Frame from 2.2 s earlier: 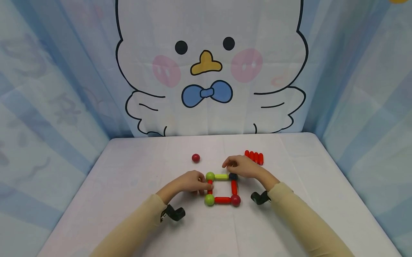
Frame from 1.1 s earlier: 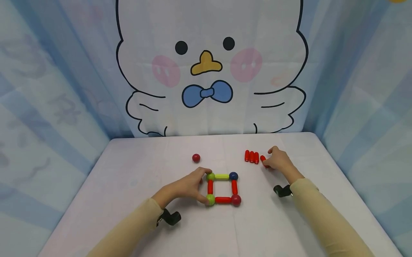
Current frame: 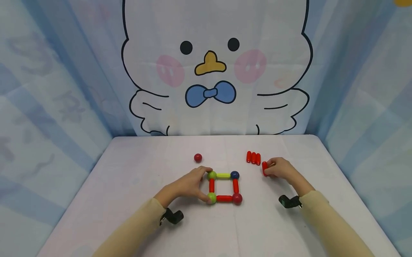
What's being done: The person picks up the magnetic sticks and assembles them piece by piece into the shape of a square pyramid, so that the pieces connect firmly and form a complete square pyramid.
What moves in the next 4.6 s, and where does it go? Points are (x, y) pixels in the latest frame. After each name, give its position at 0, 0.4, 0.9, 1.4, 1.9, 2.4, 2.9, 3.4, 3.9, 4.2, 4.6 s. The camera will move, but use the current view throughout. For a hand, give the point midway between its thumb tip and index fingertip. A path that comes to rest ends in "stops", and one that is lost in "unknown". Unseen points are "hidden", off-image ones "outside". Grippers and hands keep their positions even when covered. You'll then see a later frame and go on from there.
red magnetic stick: (265, 168) (258, 169) (248, 166) (240, 164) (237, 168) (237, 168) (237, 168) (235, 168) (224, 168) (221, 168) (216, 167)
left hand: (214, 184) (214, 184) (214, 184) (214, 184) (214, 184) (214, 183) (219, 171) (229, 173) (220, 176) (218, 177) (216, 176)
right hand: (266, 169) (259, 169) (250, 167) (241, 166) (237, 167) (244, 164) (256, 158) (259, 156) (260, 157) (261, 159) (260, 162)

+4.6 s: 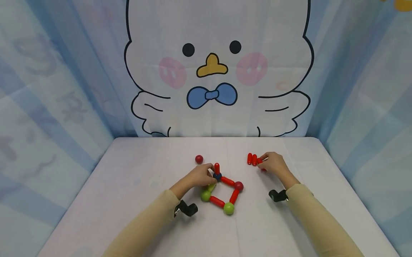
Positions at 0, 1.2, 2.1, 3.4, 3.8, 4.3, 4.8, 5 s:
square magnetic frame of sticks and balls: (223, 192) (225, 187) (225, 187) (226, 182) stops
red magnetic stick: (217, 168) (213, 168) (213, 168) (210, 168) (208, 171) (209, 177) (213, 183) (215, 184)
red magnetic stick: (261, 163) (242, 164) (238, 169) (232, 161) (227, 159) (220, 160) (216, 162) (216, 163)
left hand: (217, 177) (215, 176) (214, 176) (213, 174) (212, 178) (213, 183) (216, 189) (218, 190)
right hand: (261, 163) (243, 163) (242, 167) (257, 158) (259, 161) (259, 161) (255, 163) (251, 162)

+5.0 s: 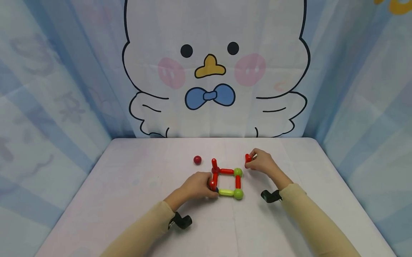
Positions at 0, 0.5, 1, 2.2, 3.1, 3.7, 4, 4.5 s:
red magnetic stick: (248, 161) (239, 164) (239, 166) (237, 166) (234, 162) stops
red magnetic stick: (247, 156) (247, 156) (247, 156) (247, 161) (242, 154) (239, 172) (238, 179) (239, 180)
left hand: (216, 190) (217, 191) (212, 193) (215, 172) (213, 169) (213, 168) (213, 168) (207, 173)
right hand: (249, 162) (240, 164) (247, 162) (248, 159) (242, 155) (240, 174) (238, 180) (239, 182)

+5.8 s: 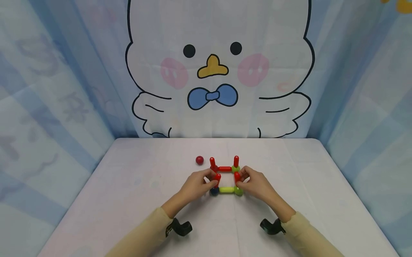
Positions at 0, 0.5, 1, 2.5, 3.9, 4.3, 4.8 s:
red magnetic stick: (212, 162) (212, 162) (212, 162) (217, 163) (220, 170) stops
red magnetic stick: (236, 161) (236, 161) (236, 161) (233, 163) (231, 170) stops
left hand: (219, 180) (222, 177) (222, 177) (219, 163) (219, 176) (220, 182) (220, 181)
right hand: (239, 180) (235, 178) (235, 178) (235, 164) (236, 171) (234, 181) (233, 182)

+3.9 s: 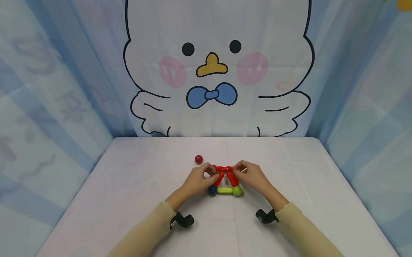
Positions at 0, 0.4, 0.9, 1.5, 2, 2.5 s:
left hand: (218, 175) (219, 181) (219, 180) (205, 159) (200, 160) (208, 160)
right hand: (235, 170) (233, 180) (233, 181) (234, 185) stops

